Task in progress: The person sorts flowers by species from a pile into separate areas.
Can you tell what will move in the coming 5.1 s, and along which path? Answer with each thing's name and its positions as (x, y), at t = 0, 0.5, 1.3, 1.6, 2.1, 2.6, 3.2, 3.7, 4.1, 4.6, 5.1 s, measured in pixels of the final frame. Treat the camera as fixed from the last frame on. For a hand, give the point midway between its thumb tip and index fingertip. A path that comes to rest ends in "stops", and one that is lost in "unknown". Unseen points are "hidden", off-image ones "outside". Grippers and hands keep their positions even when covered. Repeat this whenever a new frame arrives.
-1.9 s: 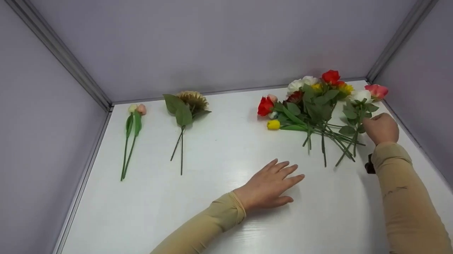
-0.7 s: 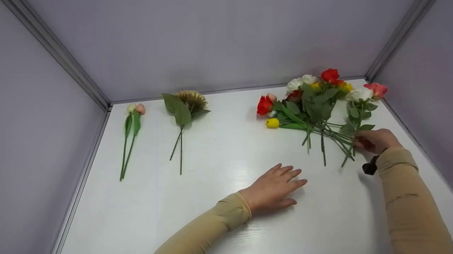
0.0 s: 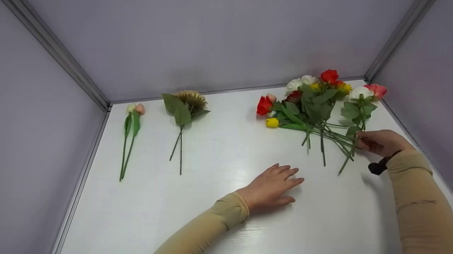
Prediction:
white rose: (356, 121) (338, 102) (255, 106) (251, 111) (241, 115) (237, 120) stops
left hand: (298, 187) (289, 166) (257, 160) (254, 158) (246, 153) (243, 152) (242, 152) (261, 144) (289, 162) (305, 184) (307, 188)
right hand: (355, 134) (335, 118) (256, 126) (253, 129) (255, 127) (258, 133) (264, 132) (303, 115) (339, 114) (330, 123) (328, 127)

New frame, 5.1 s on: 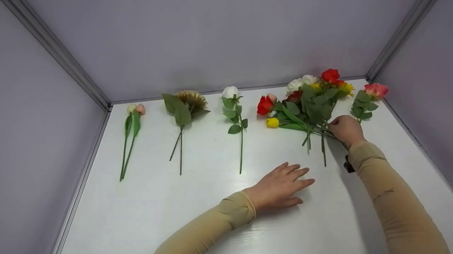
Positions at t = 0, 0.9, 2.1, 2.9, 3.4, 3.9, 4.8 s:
white rose: (314, 107) (324, 106) (329, 94) (265, 106) (261, 115) (249, 114) (242, 119)
right hand: (329, 127) (338, 127) (330, 105) (262, 123) (258, 124) (253, 123) (254, 134)

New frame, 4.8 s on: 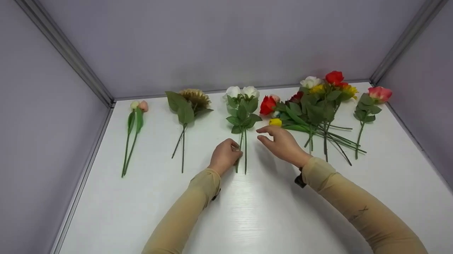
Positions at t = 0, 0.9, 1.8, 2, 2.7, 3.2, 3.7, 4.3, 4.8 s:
pink rose: (366, 114) (366, 114) (367, 115) (369, 118) (374, 126) (372, 102) (294, 86) (257, 96) (254, 103)
left hand: (241, 149) (278, 154) (316, 196) (315, 196) (310, 193) (300, 174) (280, 150) (259, 152) (255, 152)
right hand: (257, 134) (325, 118) (363, 135) (373, 140) (380, 148) (364, 125) (289, 116) (256, 124) (253, 124)

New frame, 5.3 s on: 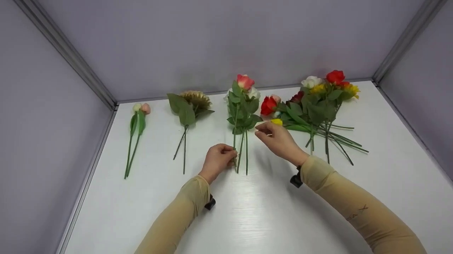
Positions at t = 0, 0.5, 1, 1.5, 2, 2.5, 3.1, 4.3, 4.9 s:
dark red sunflower: (315, 115) (315, 115) (315, 115) (315, 115) (315, 115) (318, 113) (334, 105) (257, 106) (244, 113)
left hand: (237, 150) (238, 153) (237, 149) (271, 157) (307, 185) (308, 188) (305, 185) (259, 152) (246, 151)
right hand: (256, 130) (268, 134) (290, 126) (323, 121) (324, 129) (328, 125) (344, 118) (259, 121) (244, 128)

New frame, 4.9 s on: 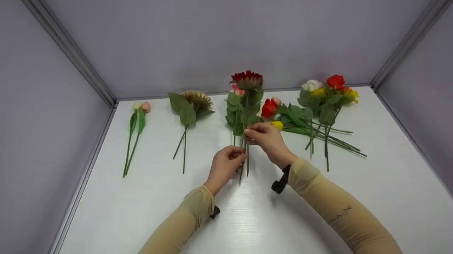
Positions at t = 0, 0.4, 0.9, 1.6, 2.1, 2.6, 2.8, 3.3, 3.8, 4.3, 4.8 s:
dark red sunflower: (248, 114) (226, 112) (171, 116) (173, 123) stops
left hand: (247, 152) (227, 149) (181, 144) (181, 149) (181, 143) (218, 140) (248, 150) (291, 169) (312, 184) unknown
right hand: (245, 129) (238, 133) (225, 145) (224, 151) (228, 152) (246, 144) (274, 129) (324, 123) (339, 132) (334, 133) (335, 130)

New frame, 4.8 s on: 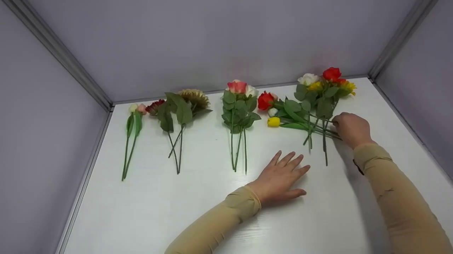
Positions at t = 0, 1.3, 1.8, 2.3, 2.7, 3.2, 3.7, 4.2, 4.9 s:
red rose: (293, 109) (243, 107) (243, 112) (226, 111) (222, 120) (227, 123) stops
left hand: (306, 177) (251, 126) (248, 131) (231, 125) (226, 130) (230, 132) (231, 134) (231, 134) (258, 130)
right hand: (332, 124) (255, 150) (249, 154) (253, 142) (262, 137) (266, 139) (281, 134) (293, 128) (338, 111)

